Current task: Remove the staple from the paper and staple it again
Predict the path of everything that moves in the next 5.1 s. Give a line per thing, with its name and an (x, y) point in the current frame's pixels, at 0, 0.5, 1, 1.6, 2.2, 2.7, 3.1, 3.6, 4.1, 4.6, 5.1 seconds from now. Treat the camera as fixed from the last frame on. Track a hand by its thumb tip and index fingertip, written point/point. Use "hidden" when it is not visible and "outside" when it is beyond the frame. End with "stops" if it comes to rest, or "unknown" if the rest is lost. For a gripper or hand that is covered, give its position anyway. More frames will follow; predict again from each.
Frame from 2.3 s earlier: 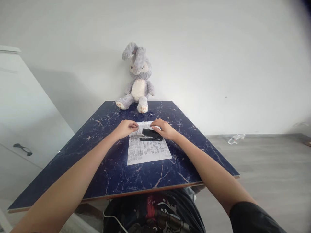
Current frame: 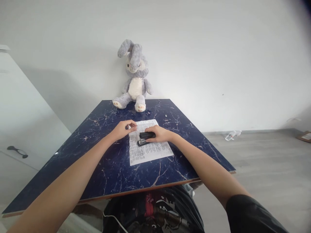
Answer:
black stapler with orange button: (147, 138) (172, 138) (166, 136) (119, 146) (152, 144) (152, 144) (152, 144) (172, 115) (173, 119) (174, 124) (175, 126)
printed paper sheets: (148, 142) (170, 141) (165, 139) (115, 154) (150, 148) (151, 148) (150, 146) (149, 144) (149, 142) stops
left hand: (137, 130)/(137, 128) (136, 127)/(135, 128) (131, 123)/(131, 124) (98, 111)/(102, 112) (129, 123)/(130, 126) (138, 130)/(141, 128) unknown
right hand: (147, 142)/(148, 138) (171, 138)/(170, 138) (155, 121)/(160, 116) (113, 128)/(118, 120) (145, 126)/(148, 120) (146, 126)/(148, 119) (148, 150)/(148, 143) (173, 106)/(167, 111) unknown

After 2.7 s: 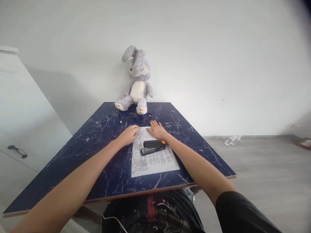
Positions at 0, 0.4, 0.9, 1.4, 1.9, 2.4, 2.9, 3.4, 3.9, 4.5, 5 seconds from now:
black stapler with orange button: (153, 147) (153, 146) (173, 118) (174, 123) (175, 128) (176, 129) (176, 131) (175, 132) stops
printed paper sheets: (152, 151) (151, 149) (150, 146) (150, 144) stops
right hand: (147, 128)/(149, 122) (150, 152)/(150, 146) (174, 110)/(169, 115) unknown

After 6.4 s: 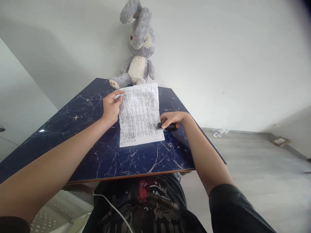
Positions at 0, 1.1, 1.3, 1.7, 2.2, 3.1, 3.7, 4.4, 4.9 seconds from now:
black stapler with orange button: (168, 126) (168, 124) (168, 125) (168, 125) (167, 115) (146, 124) (155, 122) (149, 125) (144, 123)
printed paper sheets: (139, 116) (140, 115) (140, 116) (140, 116) (145, 130) (146, 135) (155, 134) (150, 136) (148, 136)
left hand: (123, 97)/(125, 93) (124, 97)/(125, 95) (124, 97)/(125, 94) (125, 99)/(127, 95) (135, 118)/(135, 108) (121, 108)/(121, 104) (120, 108)/(119, 106) (130, 111)/(135, 111) (129, 110)/(134, 111)
right hand: (162, 129)/(162, 128) (159, 125)/(161, 127) (159, 126)/(159, 128) (159, 125)/(159, 127) (159, 106)/(163, 113) (141, 113)/(144, 116) (152, 127)/(149, 119) (155, 134)/(143, 123) (142, 126)/(144, 123)

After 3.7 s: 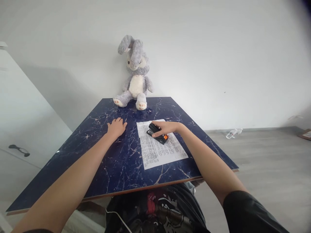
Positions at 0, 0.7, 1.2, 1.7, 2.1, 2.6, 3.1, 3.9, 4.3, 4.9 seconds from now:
black stapler with orange button: (157, 133) (151, 136) (147, 134) (145, 125) (149, 121) (150, 133) (150, 133) (159, 134) stops
printed paper sheets: (159, 144) (154, 147) (152, 147) (152, 147) (152, 147) (152, 147) (152, 147) (160, 149) stops
small strip of staples: hidden hidden hidden hidden hidden (139, 120) (156, 112) (164, 115) stops
small strip of staples: (114, 120) (114, 120) (114, 120) (114, 120) (114, 120) (114, 120) (114, 120) (114, 120) (118, 119) (123, 119)
left hand: (125, 122)/(123, 121) (133, 125)/(138, 124) (132, 123)/(137, 124) (138, 119)/(140, 121) (135, 119)/(136, 120) (141, 122)/(137, 119) (135, 121)/(138, 122) (151, 136)/(150, 130) (119, 119)/(119, 116) (123, 121)/(125, 122)
right hand: (155, 138)/(152, 130) (158, 145)/(146, 134) (146, 138)/(147, 135) (151, 125)/(141, 120) (150, 126)/(148, 122) (141, 125)/(139, 119) (157, 113)/(157, 113) (167, 118)/(164, 114) (159, 128)/(160, 125) (151, 132)/(153, 128)

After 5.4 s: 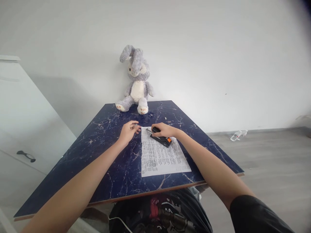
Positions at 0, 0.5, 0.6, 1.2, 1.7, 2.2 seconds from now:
small strip of staples: (136, 126) (144, 131) (144, 131) (148, 137) hidden hidden
left hand: (141, 125)/(139, 124) (146, 134)/(147, 132) (146, 134)/(147, 131) (150, 139)/(150, 137) (150, 140)/(149, 137) (146, 140)/(148, 136)
right hand: (152, 135)/(153, 133) (155, 138)/(159, 134) (156, 137)/(160, 133) (157, 140)/(159, 136) stops

